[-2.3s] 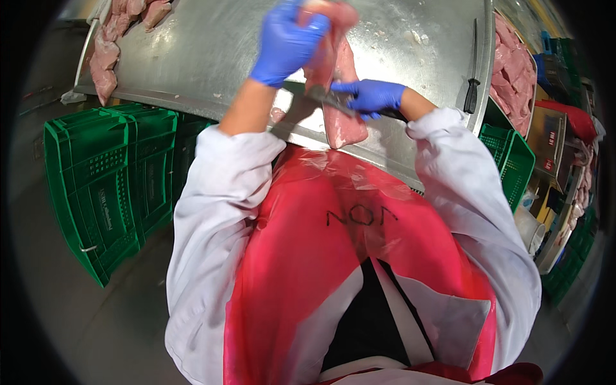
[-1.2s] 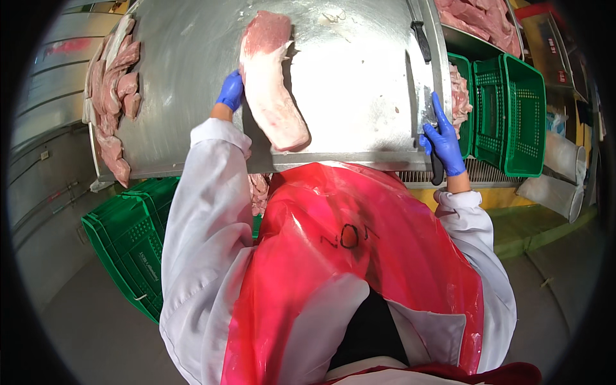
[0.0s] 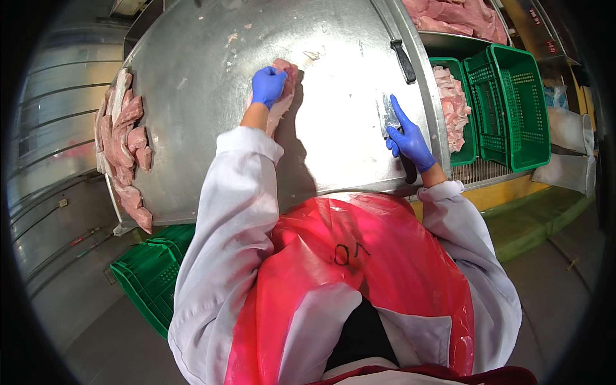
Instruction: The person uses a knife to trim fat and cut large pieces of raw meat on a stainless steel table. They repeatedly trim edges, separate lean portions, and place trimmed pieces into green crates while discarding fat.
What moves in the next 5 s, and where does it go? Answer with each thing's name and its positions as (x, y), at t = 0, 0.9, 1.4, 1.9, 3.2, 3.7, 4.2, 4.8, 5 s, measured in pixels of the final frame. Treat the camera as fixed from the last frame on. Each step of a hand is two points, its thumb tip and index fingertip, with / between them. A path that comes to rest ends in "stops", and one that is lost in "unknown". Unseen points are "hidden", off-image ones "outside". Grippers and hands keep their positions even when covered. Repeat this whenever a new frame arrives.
large black-handled knife: (398, 135) (308, 93) (312, 127) (306, 145) (260, 168) (254, 174) (391, 142) (369, 144) (377, 140)
long pork loin: (280, 101) (255, 126) (273, 115) (273, 120) (267, 113) (260, 117) stops
fatty meat strip: hidden hidden (268, 89) (250, 97) (199, 156) (162, 86) (243, 46) (344, 96) (347, 98)
left hand: (286, 74)/(282, 78) (300, 93)/(292, 94) (268, 84)/(267, 85) (240, 83)/(241, 83) (152, 104)/(163, 103) (34, 123)/(43, 97) (207, 52)/(215, 33) (327, 131)/(314, 118) (321, 131)/(318, 125)
right hand: (389, 129)/(391, 98) (322, 110)/(306, 82) (307, 129)/(292, 100) (308, 150)/(292, 125) (263, 167)/(246, 144) (272, 176)/(252, 151) (385, 142)/(387, 118) (388, 161)/(379, 142) (395, 162)/(386, 142)

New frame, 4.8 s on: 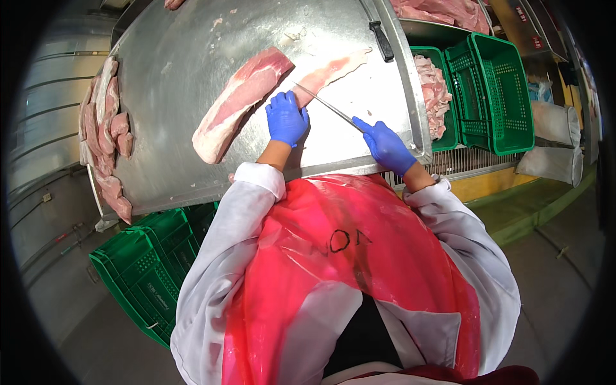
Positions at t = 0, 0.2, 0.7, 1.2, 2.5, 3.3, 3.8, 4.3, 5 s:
large black-handled knife: (346, 119) (355, 117) (324, 88) (366, 108) (403, 51) (277, 70) (258, 75) (252, 86) (317, 136)
fatty meat strip: (322, 75) (325, 78) (318, 73) (308, 93) hidden hidden hidden hidden hidden
thin flap of fat: hidden hidden hidden (340, 71) (378, 62) hidden hidden hidden hidden
left hand: (305, 110)/(293, 97) (299, 110)/(296, 105) (321, 117)/(319, 114) (281, 101)/(276, 100) (230, 134)/(220, 127) (226, 138)/(210, 120) (228, 132)/(225, 119) (232, 134)/(228, 118) (238, 126)/(217, 110)
right hand: (367, 137)/(357, 117) (373, 138)/(364, 118) (339, 103)/(327, 85) (379, 125)/(369, 105) (389, 60)/(405, 32) (277, 77)/(279, 76) (256, 78)/(257, 49) (259, 97)/(253, 71) (327, 150)/(319, 117)

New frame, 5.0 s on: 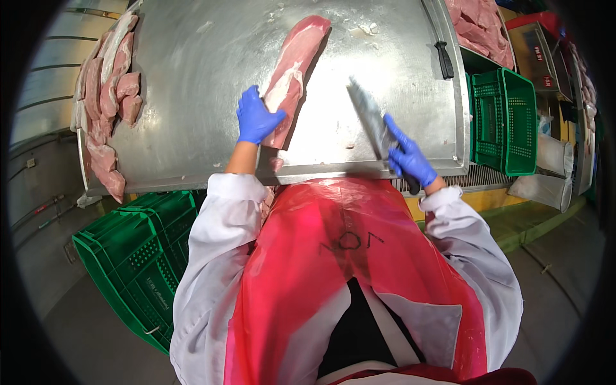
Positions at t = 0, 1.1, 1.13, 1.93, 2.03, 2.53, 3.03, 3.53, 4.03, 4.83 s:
large black-handled knife: (380, 133) (313, 83) (320, 93) (350, 142) (371, 153) (304, 124) (333, 144) (325, 156) (372, 62) (332, 40)
thin fatty meat trimming: hidden (290, 75) (289, 76) (265, 114) (254, 131) (279, 116) (271, 131) (189, 158) hidden hidden
left hand: (287, 105)/(265, 83) (286, 74)/(287, 75) (285, 75)/(286, 76) (239, 112)/(239, 110) (233, 145)/(231, 145) (274, 123)/(267, 115) (258, 111)/(254, 98) (169, 197)/(165, 191) (289, 78)/(273, 61) (307, 32)/(306, 31)
right hand: (389, 148)/(385, 115) (330, 95)/(310, 70) (340, 102)/(318, 78) (370, 146)/(341, 128) (392, 151)/(363, 134) (324, 131)/(295, 112) (341, 143)/(307, 126) (351, 151)/(316, 142) (376, 75)/(377, 47) (334, 52)/(335, 29)

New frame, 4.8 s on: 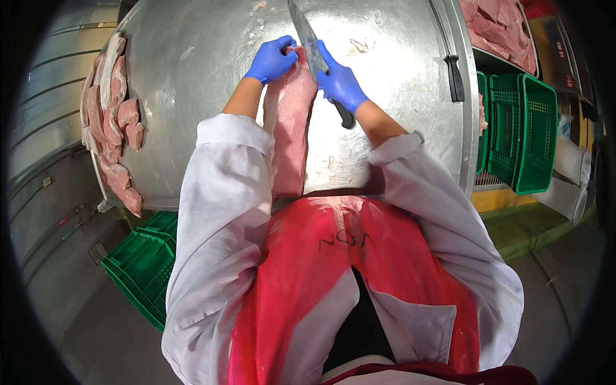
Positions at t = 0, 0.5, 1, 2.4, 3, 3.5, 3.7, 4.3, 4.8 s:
large black-handled knife: (319, 64) (322, 109) (317, 121) (315, 151) (305, 174) (307, 205) (319, 145) (273, 155) (278, 108)
long pork loin: (292, 117) (278, 121) (278, 121) (278, 121) (278, 121) (278, 121) (278, 121) (278, 121) (269, 123)
long meat edge strip: hidden (293, 54) (283, 64) (256, 139) (208, 177) (193, 236) (239, 242) (250, 234) hidden
left hand: (292, 55)/(291, 52) (295, 53)/(291, 49) (288, 48)/(289, 46) (230, 111)/(230, 88) (165, 155)/(162, 151) (165, 264)/(156, 256) (227, 262)/(216, 254) (245, 235)/(239, 228) (245, 168)/(224, 155)
right hand: (322, 79)/(322, 48) (323, 108)/(316, 76) (315, 120)/(304, 92) (315, 150)/(288, 133) (306, 171)/(277, 158) (323, 200)/(292, 193) (339, 157)/(315, 132) (287, 163)/(270, 138) (284, 119)/(270, 86)

